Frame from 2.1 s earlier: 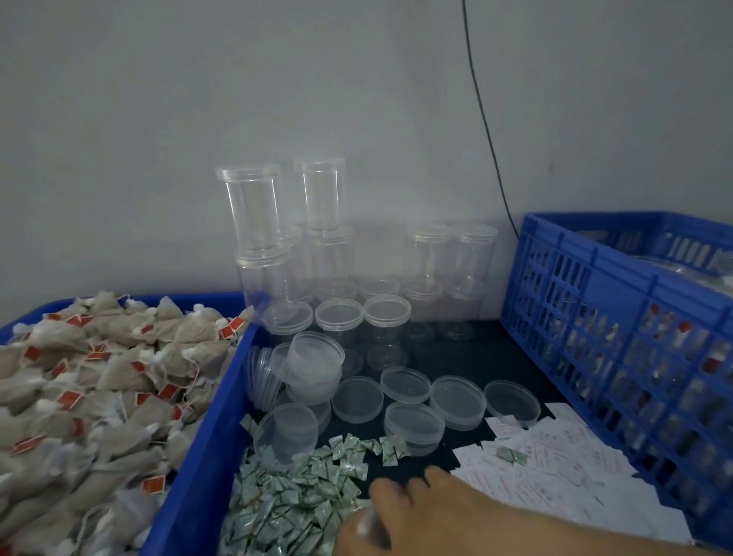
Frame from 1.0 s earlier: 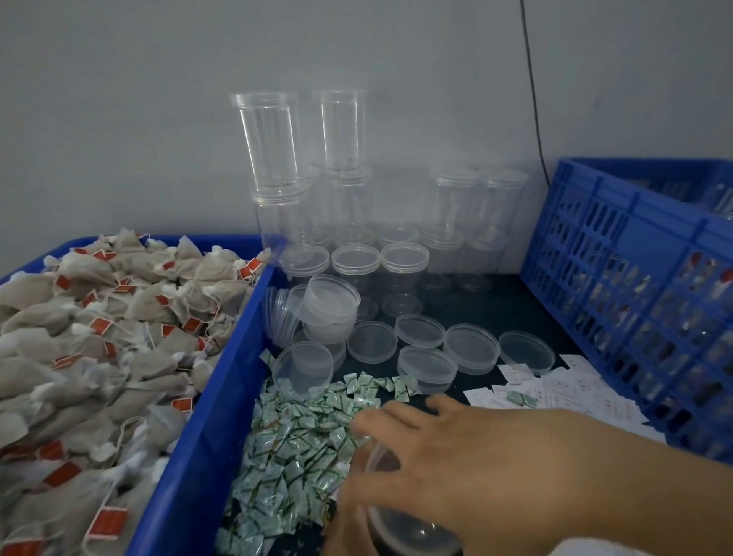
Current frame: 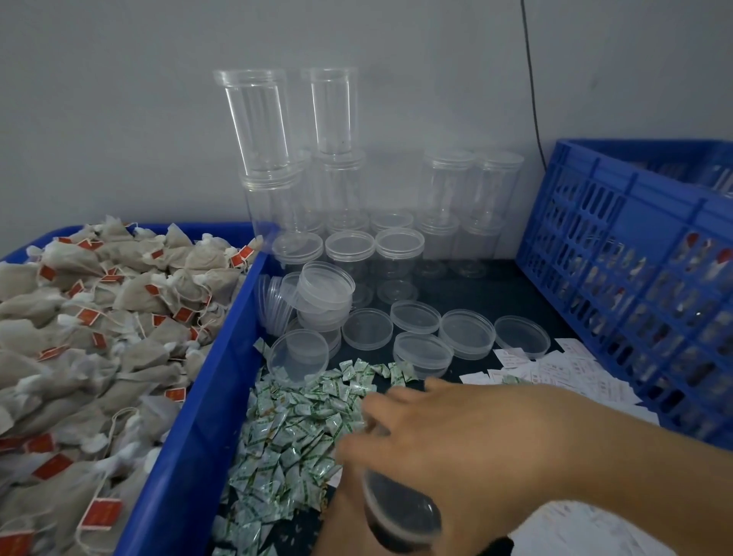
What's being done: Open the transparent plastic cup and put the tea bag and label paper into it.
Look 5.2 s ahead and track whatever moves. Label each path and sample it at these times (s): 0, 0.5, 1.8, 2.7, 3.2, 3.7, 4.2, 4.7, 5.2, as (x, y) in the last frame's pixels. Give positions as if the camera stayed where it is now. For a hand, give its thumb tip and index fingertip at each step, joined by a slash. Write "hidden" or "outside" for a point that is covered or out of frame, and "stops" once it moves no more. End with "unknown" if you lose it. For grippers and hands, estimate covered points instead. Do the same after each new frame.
clear plastic cup: hidden hidden hidden hidden hidden (424, 490) (425, 486) (427, 490) (386, 467)
translucent round plastic lid: hidden hidden hidden hidden hidden (419, 332) (366, 324) stops

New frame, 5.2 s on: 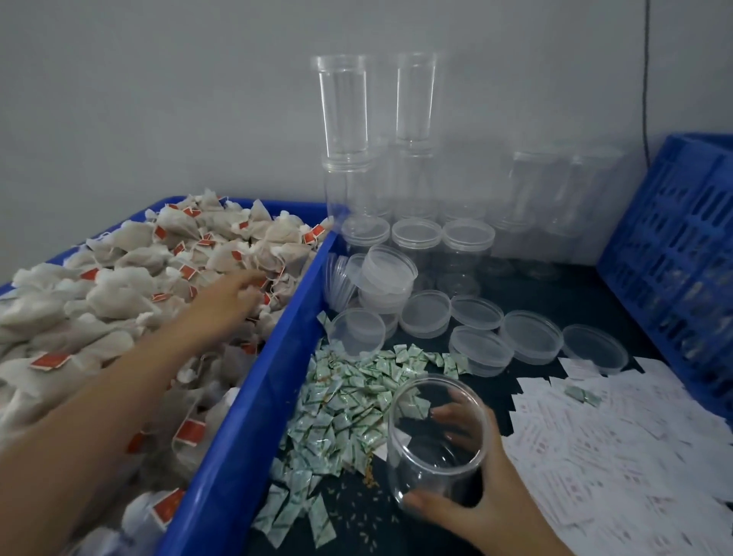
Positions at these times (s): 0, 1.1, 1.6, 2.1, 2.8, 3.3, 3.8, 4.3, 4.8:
tea bag with red tag: hidden hidden hidden (284, 283) (436, 437) (439, 438) (441, 437) (442, 438) hidden
tea bag with red tag: hidden hidden hidden hidden hidden hidden hidden (346, 313) (442, 429)
left hand: (262, 294)/(271, 277) (374, 277)/(381, 275) (267, 329)/(271, 342) (271, 252)/(272, 268) (338, 264)/(351, 262) unknown
right hand: (400, 521)/(438, 391) (399, 507)/(438, 396) (400, 510)/(441, 397) (400, 509)/(442, 396) (399, 504)/(442, 395) (399, 502)/(442, 394) (401, 504)/(443, 395) (403, 502)/(446, 394) (402, 493)/(443, 388)

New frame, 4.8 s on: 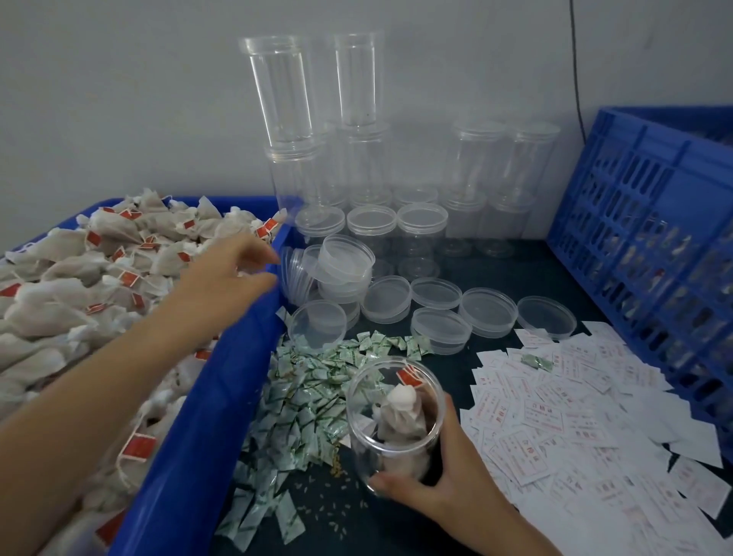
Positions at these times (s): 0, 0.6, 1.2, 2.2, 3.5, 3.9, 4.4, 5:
tea bag with red tag: (401, 413) (401, 415) (400, 417) (398, 428) hidden hidden hidden hidden
tea bag with red tag: hidden hidden (206, 304) (420, 397) (401, 419) (397, 437) hidden hidden
tea bag with red tag: hidden hidden hidden hidden (320, 332) (394, 372) (394, 414) (392, 417)
left hand: (275, 269)/(279, 258) (231, 336)/(226, 326) (215, 317)/(185, 317) (436, 385)/(436, 348) (348, 353)/(339, 337) (409, 385)/(416, 351) (423, 463)/(425, 349) (430, 448)/(394, 352)
right hand: (364, 481)/(400, 373) (365, 487)/(401, 376) (363, 490)/(400, 377) (366, 489)/(405, 381) (366, 477)/(402, 370) (372, 472)/(403, 370) (450, 426)/(410, 391) (376, 379)/(387, 385)

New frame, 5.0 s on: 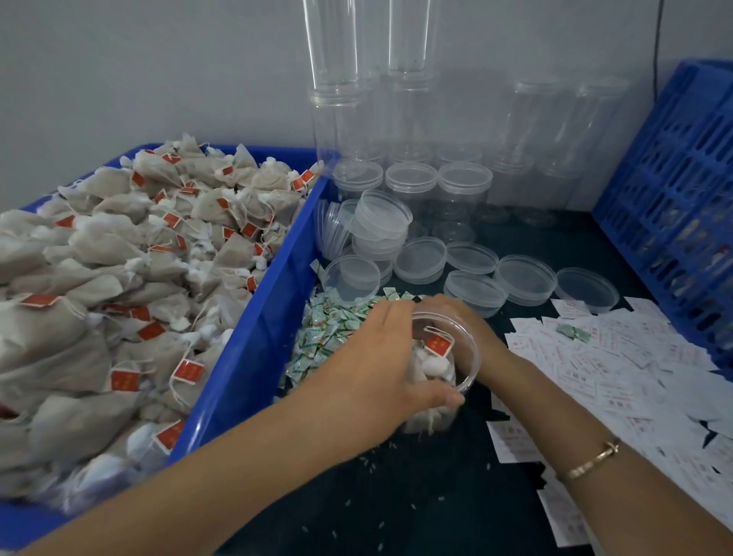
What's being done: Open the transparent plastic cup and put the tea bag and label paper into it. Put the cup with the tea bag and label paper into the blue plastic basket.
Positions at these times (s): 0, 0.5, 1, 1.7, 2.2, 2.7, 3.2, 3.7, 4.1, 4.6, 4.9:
clear plastic cup: (438, 369) (447, 357) (470, 342) (466, 340) (462, 340) (461, 342) (463, 342) (516, 317) hidden hidden outside
tea bag with red tag: (432, 362) (433, 360) (457, 349) (455, 349) (454, 348) (452, 349) (454, 350) (488, 329) outside outside outside
small green sachet: hidden (432, 326) (450, 309) (448, 308) (448, 308) (448, 308) (449, 308) hidden hidden hidden hidden
white label paper: hidden hidden (524, 367) (530, 336) (528, 353) (510, 355) (489, 306) (476, 343) hidden hidden hidden
left hand: (470, 393)/(437, 301) (492, 389)/(423, 288) (505, 369)/(452, 275) (503, 371)/(454, 278) (498, 369)/(455, 282) (490, 370)/(450, 285) (502, 366)/(452, 279) (541, 356)/(483, 247) outside outside outside
right hand: (407, 334)/(419, 339) (442, 304)/(439, 303) (509, 380)/(516, 359) (521, 346)/(525, 337) (534, 345)/(531, 340) (477, 363)/(484, 348) (459, 332)/(461, 281) (511, 296)/(498, 263) outside outside outside

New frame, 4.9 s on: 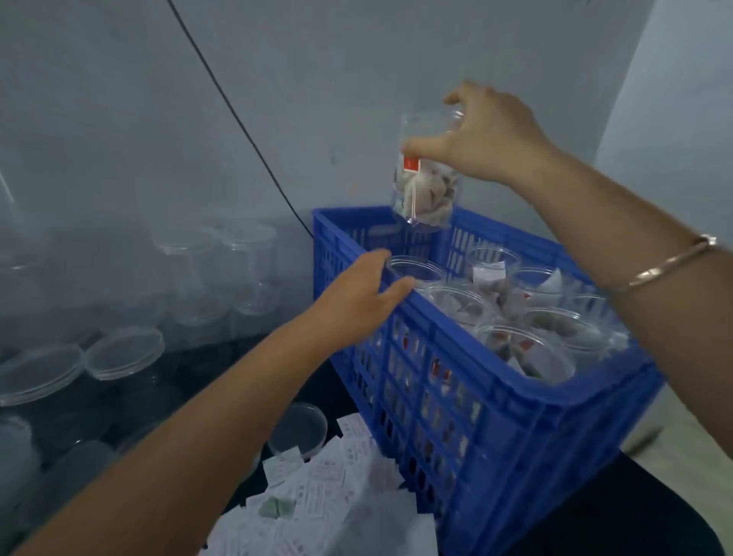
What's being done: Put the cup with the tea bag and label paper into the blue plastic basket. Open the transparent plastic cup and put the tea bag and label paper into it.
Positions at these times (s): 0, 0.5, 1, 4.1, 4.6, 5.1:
clear plastic cup: (427, 172) (376, 238) (374, 252) hidden hidden hidden
clear plastic cup: (192, 269) (192, 269) (192, 269) hidden outside outside
translucent round plastic lid: (187, 238) (187, 238) (187, 238) hidden outside outside
left hand: (414, 276)/(396, 247) (401, 278)/(393, 250) (383, 282)/(376, 253) unknown
right hand: (402, 135)/(440, 104) (360, 247)/(389, 247) (379, 225)/(403, 245) unknown

